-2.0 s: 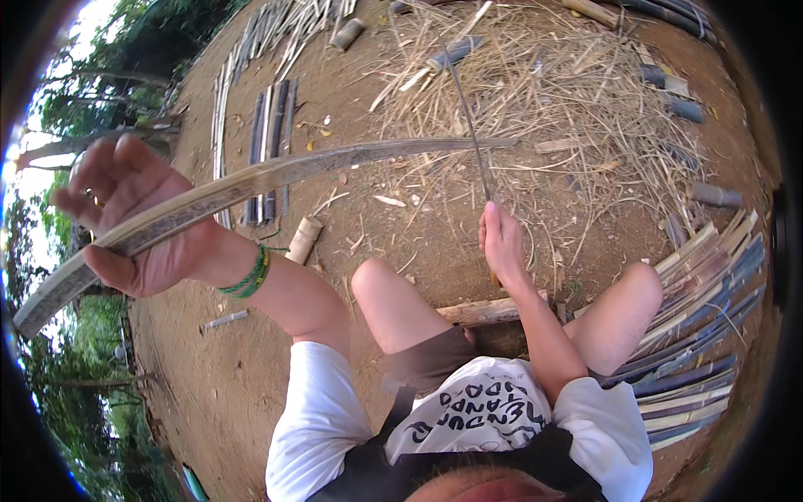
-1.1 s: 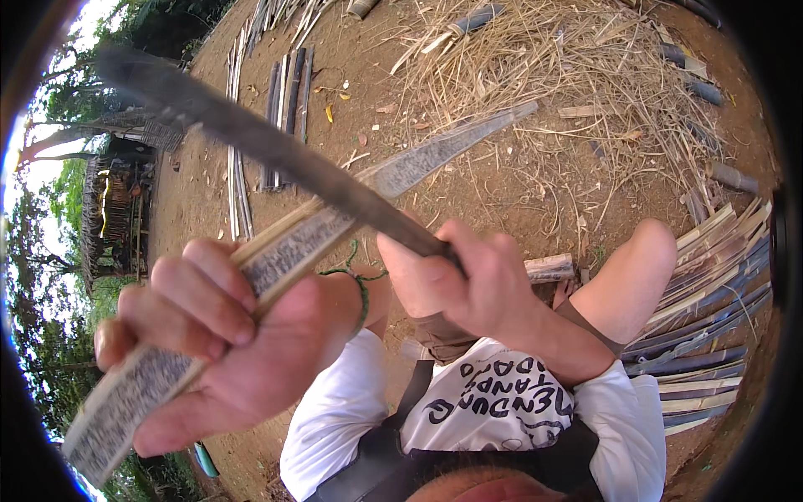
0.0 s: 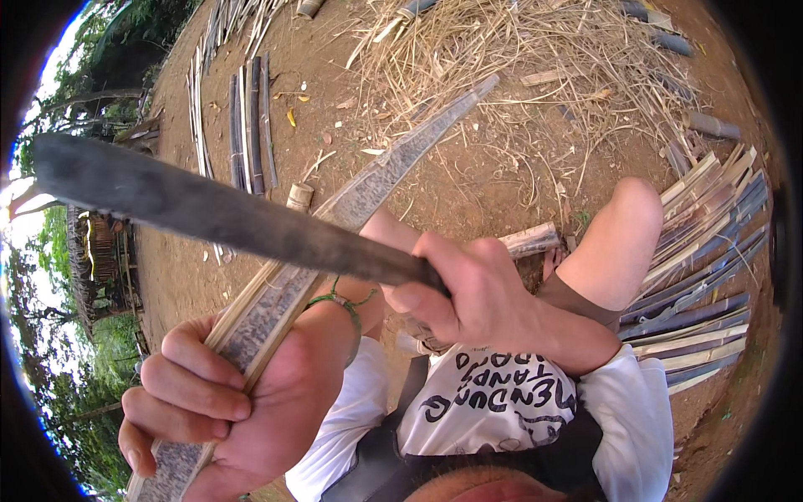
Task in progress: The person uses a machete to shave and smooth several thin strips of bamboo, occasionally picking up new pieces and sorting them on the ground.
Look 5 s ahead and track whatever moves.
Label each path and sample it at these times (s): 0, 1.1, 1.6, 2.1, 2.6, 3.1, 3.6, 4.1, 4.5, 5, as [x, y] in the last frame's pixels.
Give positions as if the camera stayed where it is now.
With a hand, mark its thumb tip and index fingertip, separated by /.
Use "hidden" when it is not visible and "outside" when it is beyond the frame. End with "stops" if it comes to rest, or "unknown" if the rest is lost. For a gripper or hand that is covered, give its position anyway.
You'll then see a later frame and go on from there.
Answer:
machete with wooden handle: [263, 230] [395, 134] [471, 116] [483, 106] [496, 123] [503, 114] [527, 129] [528, 139] [530, 139] [488, 126]
wide bamboo strip with dark skin and mottled inside: [336, 220] [335, 197] [307, 185] [301, 163] [302, 148] [302, 152] [268, 138] [270, 137] [268, 126] [266, 110]
left hand: outside/[145, 452] [149, 471]/[117, 413] [135, 444]/[103, 355] [103, 375]/[102, 306] [85, 351]/[94, 279] [87, 357]/[92, 280] [83, 295]/[93, 234] [91, 235]/[109, 224] [95, 262]/[110, 228] [72, 272]/[92, 229]
right hand: [407, 251]/[436, 251] [458, 181]/[472, 208] [486, 139]/[490, 172] [494, 127]/[504, 156] [508, 137]/[518, 159] [514, 131]/[526, 154] [527, 150]/[543, 161] [532, 185]/[548, 174] [541, 183]/[552, 173] [491, 142]/[498, 158]

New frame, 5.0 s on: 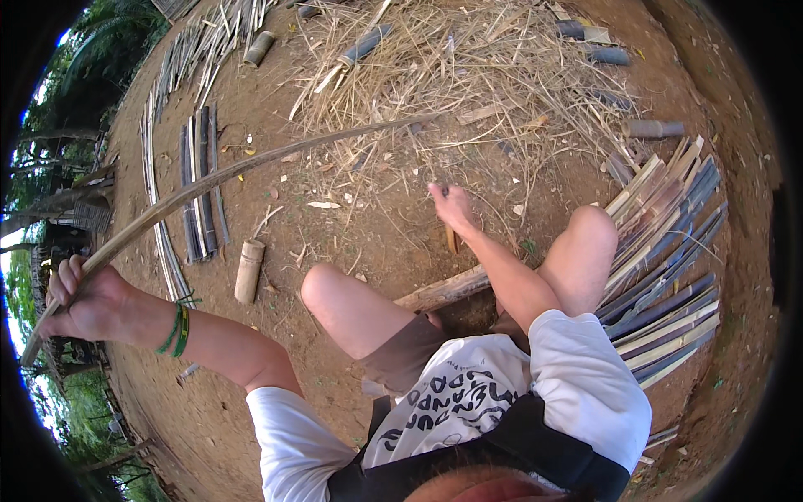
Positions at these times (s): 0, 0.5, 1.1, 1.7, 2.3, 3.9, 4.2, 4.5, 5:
machete with wooden handle: [428, 169] [424, 156] [435, 151] [417, 157] [400, 155] [390, 161] [455, 160] [455, 159] [454, 142]
wide bamboo strip with dark skin and mottled inside: [213, 179] [224, 183] [231, 204] [230, 201] [237, 202] [257, 211] [263, 210] [267, 205] [258, 217]
thin dark sliver of bamboo skin: hidden hidden hidden hidden hidden [338, 116] [343, 253] [377, 238] [377, 238]
right hand: [431, 185]/[439, 199] [420, 171]/[423, 196] [445, 162]/[453, 184] [427, 170]/[434, 194] [426, 181]/[435, 200] [416, 189]/[422, 213] [462, 176]/[471, 205] [457, 176]/[465, 204] [461, 152]/[474, 171]

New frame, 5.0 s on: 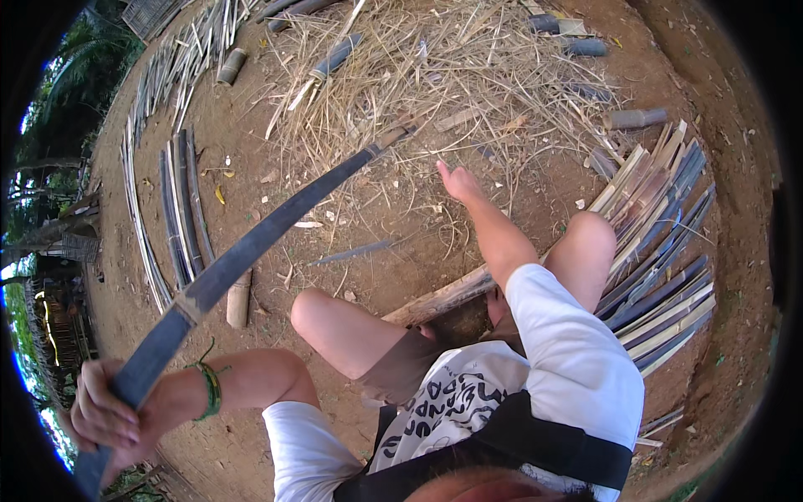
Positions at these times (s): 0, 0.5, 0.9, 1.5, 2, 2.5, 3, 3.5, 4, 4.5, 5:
machete with wooden handle: [432, 151] [444, 149] [442, 155] [448, 170] stops
wide bamboo strip with dark skin and mottled inside: [238, 257] [223, 232] [230, 289] [343, 83] [661, 156] [686, 333] [656, 337] [655, 318] [675, 322] [688, 326] [688, 326]
left hand: [104, 478]/[101, 443] [88, 445]/[82, 404] unknown
right hand: [439, 161]/[454, 178] [453, 168]/[469, 181] [454, 172]/[468, 185] [323, 127]/[310, 138] [665, 109]/[657, 121] [657, 343]/[645, 351] [643, 326]/[635, 323] [631, 303]/[632, 309] [610, 307]/[620, 299] [594, 286]/[590, 288] [593, 287]/[590, 292]

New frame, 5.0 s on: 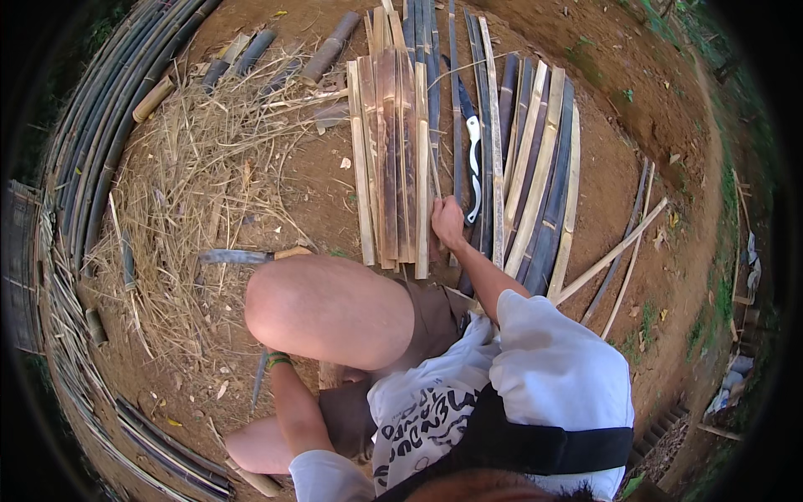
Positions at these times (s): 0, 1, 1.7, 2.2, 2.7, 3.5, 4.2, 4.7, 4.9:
wide dark bamboo slat: [433, 113] [426, 116] [446, 118] [444, 102] [396, 64] [501, 131] [499, 170] [502, 152] [502, 152]
right hand: [437, 198]/[443, 204] [433, 204]/[446, 196] [446, 207]/[448, 210] [458, 188]/[457, 195] [420, 149]/[420, 147] [487, 221]/[495, 228] [506, 223]/[511, 216] [455, 210]/[457, 206] [437, 192]/[441, 198]

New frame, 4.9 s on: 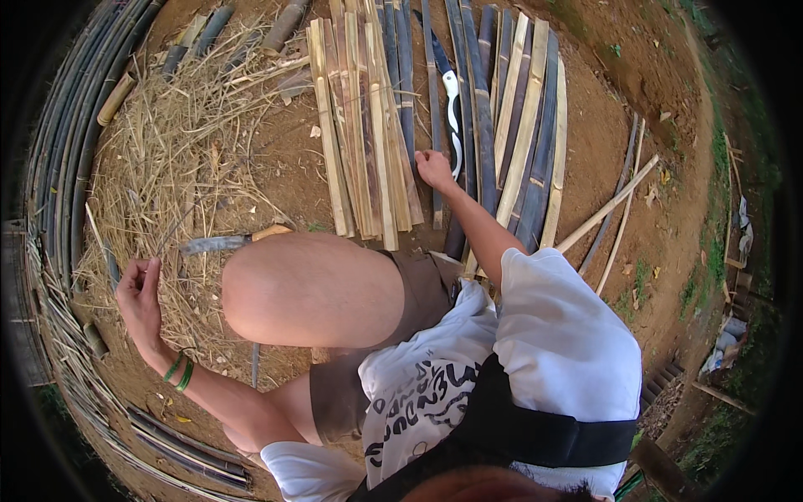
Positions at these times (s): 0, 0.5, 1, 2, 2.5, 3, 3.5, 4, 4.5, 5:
machete with wooden handle: [231, 242] [231, 242] [231, 242] [231, 242] [231, 242] [231, 242] [230, 245] [210, 239] [207, 305] [215, 378]
narrow bamboo strip with dark skin and pale inside: [406, 94] [404, 80] [417, 80] [291, 10] [80, 164] [126, 365] [196, 458] [236, 479] [224, 474] [257, 470]
left hand: [152, 260]/[156, 270] [75, 352]/[81, 347] [174, 219]/[165, 216] [226, 197]/[204, 191] [107, 255]/[107, 245] unknown
right hand: [416, 153]/[420, 158] [407, 146]/[410, 155] [431, 132]/[424, 143] [394, 134]/[400, 135] [330, 142]/[333, 141] [182, 218]/[207, 210] [269, 248]/[255, 233] [224, 240]/[236, 227] [203, 397]/[225, 388] [232, 395]/[255, 382]

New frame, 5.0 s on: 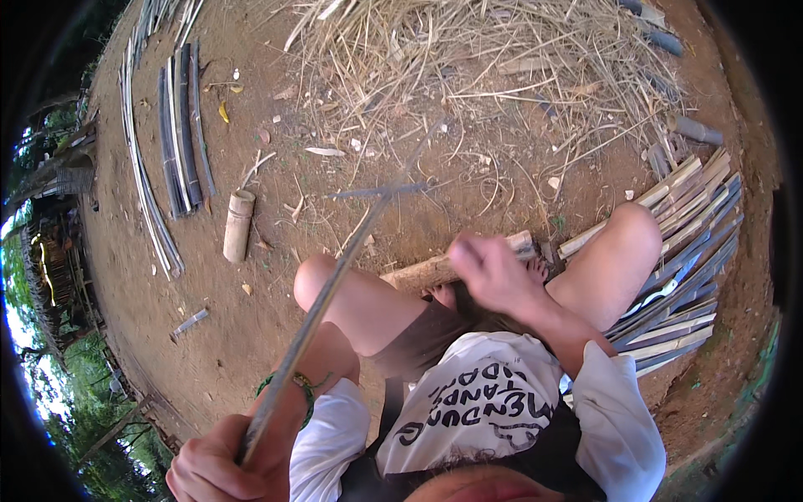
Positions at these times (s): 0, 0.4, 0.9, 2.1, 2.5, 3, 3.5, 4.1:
machete with wooden handle: [412, 188] [337, 235] hidden [454, 175] [447, 150] [505, 107] [568, 61] [455, 157]
narrow bamboo strip with dark skin and pale inside: [320, 305] [317, 293] [308, 282] [276, 165] [263, 245] [413, 225] [463, 140] [497, 102]
right hand: [448, 252]/[458, 261] [434, 256]/[447, 266] [456, 211]/[464, 223] [470, 199]/[472, 225] [431, 182]/[432, 197] [440, 133]/[458, 141] [495, 91]/[501, 105] [540, 166]/[579, 153]

